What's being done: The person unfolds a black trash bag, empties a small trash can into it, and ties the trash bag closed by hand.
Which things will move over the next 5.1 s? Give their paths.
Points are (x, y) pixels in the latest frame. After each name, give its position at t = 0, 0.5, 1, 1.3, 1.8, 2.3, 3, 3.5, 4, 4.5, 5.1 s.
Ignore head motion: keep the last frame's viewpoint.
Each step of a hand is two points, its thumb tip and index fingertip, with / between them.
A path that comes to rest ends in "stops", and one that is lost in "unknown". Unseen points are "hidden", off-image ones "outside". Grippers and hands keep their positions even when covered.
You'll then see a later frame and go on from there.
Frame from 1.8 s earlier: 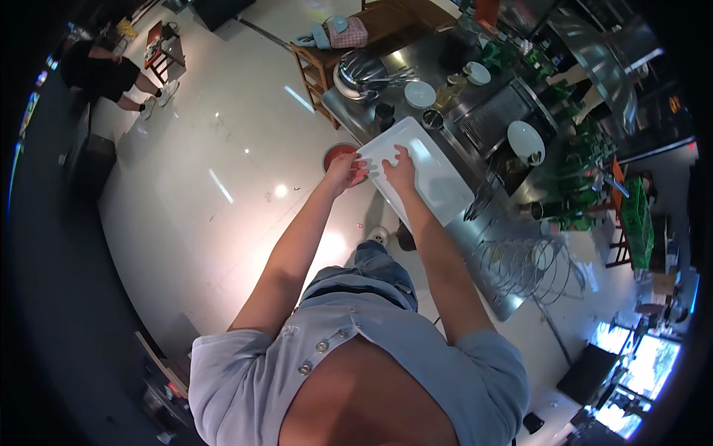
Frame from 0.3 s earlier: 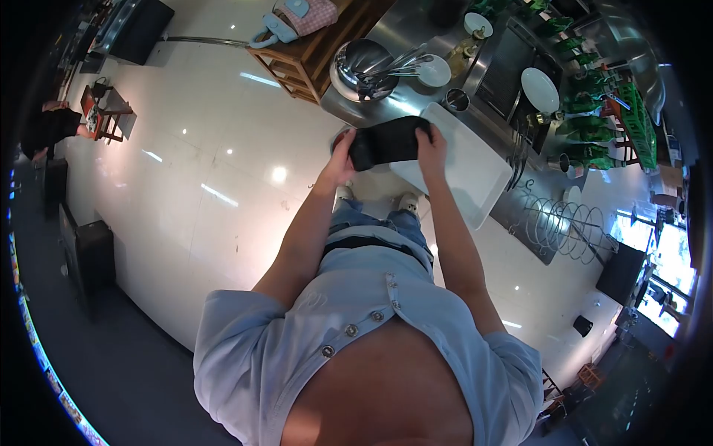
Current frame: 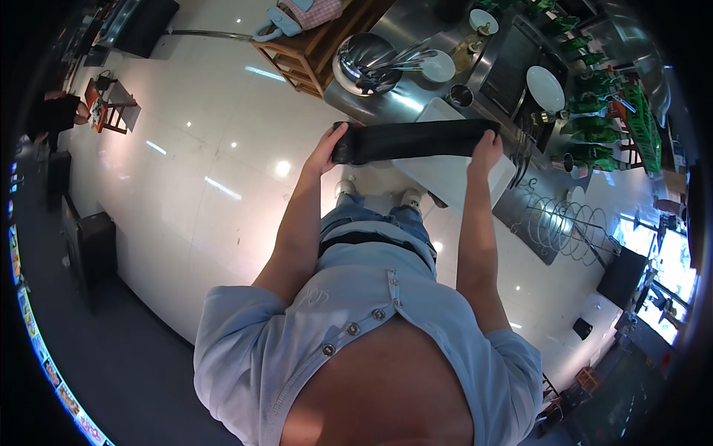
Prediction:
roll of black trash bags: (343, 144) (361, 144) (356, 129) (355, 129) (364, 143) (369, 148) (385, 148) (370, 159) (373, 149) (370, 140) (371, 111)
black trash bag: (418, 138) (405, 162) (411, 142) (411, 141) (413, 164) (414, 169) (414, 189) (415, 186) (432, 184) (415, 184) (438, 180)
left hand: (345, 124)/(356, 127) (372, 129)/(384, 125) (368, 119)/(367, 117) (366, 116)/(365, 114) (383, 125)/(387, 122) (395, 133)/(396, 126) (394, 124)/(397, 126) (393, 140)/(397, 136) (379, 123)/(379, 128) (381, 113)/(376, 111) (393, 110)/(377, 98)
right hand: (485, 130)/(483, 131) (391, 137)/(395, 141) (428, 130)/(432, 132) (435, 129)/(437, 133) (407, 136)/(407, 137) (406, 141)/(408, 137) (403, 137)/(404, 134) (396, 146)/(397, 148) (394, 137)/(398, 135) (390, 151)/(397, 145) (437, 136)/(442, 143)

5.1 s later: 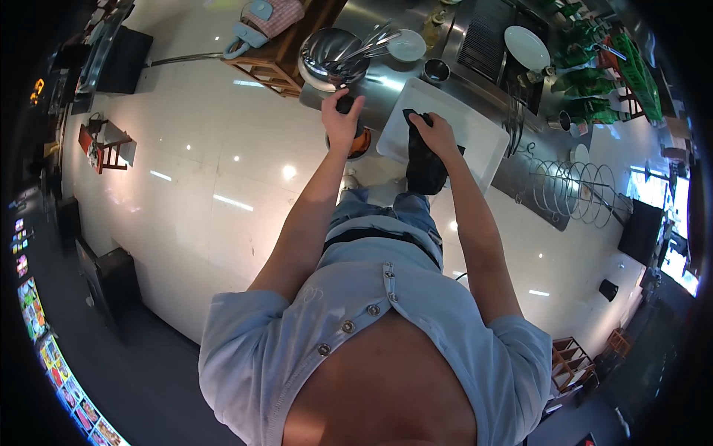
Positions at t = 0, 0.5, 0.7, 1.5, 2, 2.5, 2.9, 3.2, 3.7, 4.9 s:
roll of black trash bags: (345, 105) (378, 95) stops
black trash bag: (424, 162) (417, 158) (415, 156) (359, 133) (356, 162) (340, 193) (323, 203) (335, 205) (346, 218) (337, 207)
left hand: (363, 100)/(345, 91) (392, 95)/(379, 79) (396, 93)/(383, 78) (356, 117)/(361, 112) (345, 198)/(352, 191) (341, 230)/(336, 224) (332, 239)/(332, 236) (333, 231)/(332, 230) (339, 230)/(337, 224) (313, 204)/(317, 205)
right hand: (414, 117)/(422, 123) (426, 135)/(428, 130) (421, 133)/(425, 128) (379, 169)/(376, 158) (356, 188)/(366, 181) (360, 230)/(359, 228) (344, 231)/(343, 229) (348, 228)/(356, 233) (358, 209)/(357, 210) (361, 202)/(365, 196)

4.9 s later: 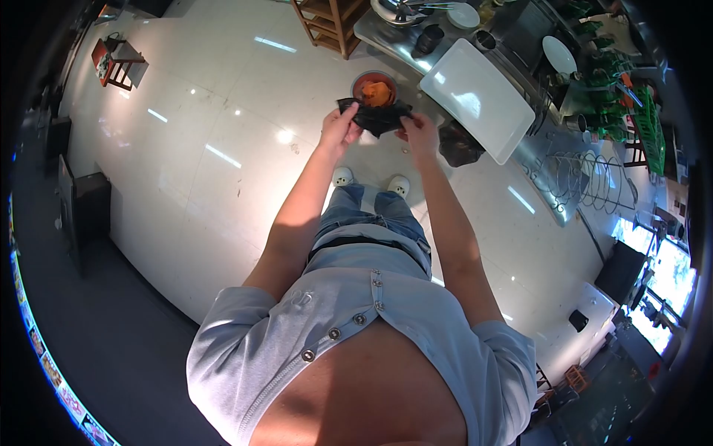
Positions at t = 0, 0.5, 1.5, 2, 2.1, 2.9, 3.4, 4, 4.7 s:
black trash bag: (377, 117) (383, 121) (374, 117) (369, 130) (371, 132) (378, 149) (372, 156) (371, 165) (366, 162)
left hand: (354, 105)/(356, 109) (361, 109)/(361, 102) (375, 115)/(374, 112) (301, 106)/(310, 104) (317, 105)/(334, 112) (340, 141)/(338, 143) (368, 141)/(373, 147) (318, 147)/(324, 151) (312, 149)/(310, 144)
right hand: (402, 118)/(405, 117) (403, 119)/(407, 113) (396, 111)/(398, 111) (435, 139)/(432, 138) (424, 140)/(421, 139) (432, 143)/(437, 138) (402, 150)/(394, 148) (424, 166)/(425, 167) (416, 166)/(420, 163)

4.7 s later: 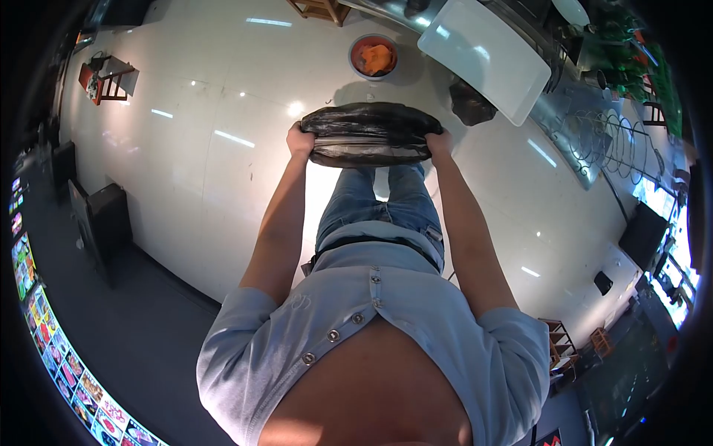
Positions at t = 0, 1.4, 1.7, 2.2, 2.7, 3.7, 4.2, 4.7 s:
black trash bag: (370, 135) (372, 133) (375, 173) (377, 133) (382, 116) (379, 120) (381, 120) (369, 119)
left hand: (310, 129)/(308, 124) (328, 120)/(321, 106) (354, 160)/(355, 154) (343, 128)/(331, 126) (340, 110)/(340, 107) (360, 110)/(360, 98) (369, 114)/(367, 101) (352, 122)/(347, 110)
right hand: (425, 134)/(429, 129) (408, 118)/(410, 106) (397, 156)/(395, 152) (421, 132)/(420, 131) (427, 114)/(428, 113) (414, 111)/(421, 110) (380, 112)/(383, 110) (370, 98)/(372, 92)

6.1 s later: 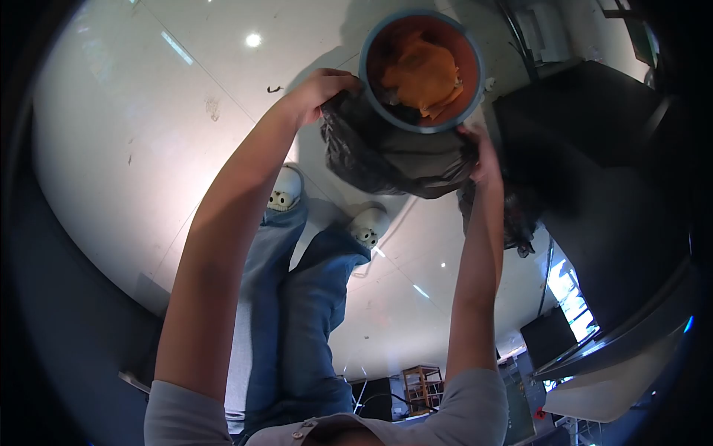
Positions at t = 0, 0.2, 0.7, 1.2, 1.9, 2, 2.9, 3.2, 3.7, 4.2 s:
black trash bag: (396, 159) (410, 132) (389, 214) outside outside hidden hidden hidden hidden outside
orange trash can with blue rim: (422, 71) (421, 69) (403, 111) hidden hidden hidden hidden hidden hidden hidden
left hand: (359, 84)/(365, 84) (372, 62)/(367, 63) (322, 156)/(314, 131) (95, 364)/(73, 357) unknown
right hand: (474, 126)/(460, 129) (489, 83)/(480, 91) (450, 175)/(467, 164) (476, 425)/(513, 426) unknown

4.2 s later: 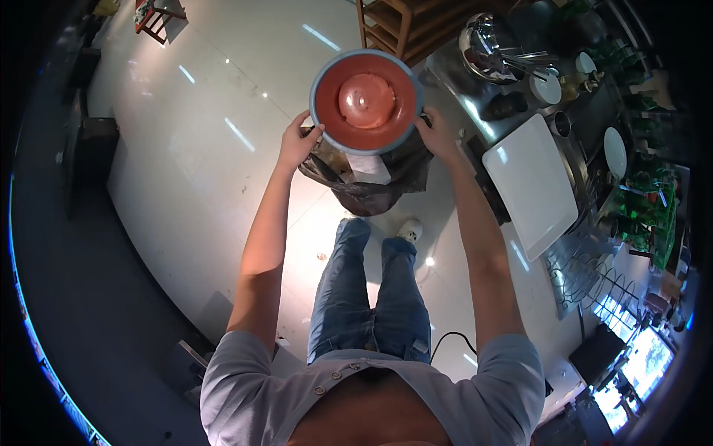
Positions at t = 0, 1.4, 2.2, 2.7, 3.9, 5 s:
black trash bag: (368, 182) (400, 171) (395, 178) (402, 201) (442, 191) (451, 190)
orange trash can with blue rim: (367, 103) (428, 136) (438, 149) stops
left hand: (323, 127)/(313, 113) (375, 154)/(384, 144) (365, 166)/(366, 163) (355, 178)/(358, 182) (383, 155)/(389, 161) (449, 166)/(447, 163)
right hand: (415, 116)/(421, 109) (432, 158)/(433, 164) (430, 190)/(430, 189) (446, 215)/(441, 217) (470, 206)/(478, 200) (419, 198)/(432, 179)

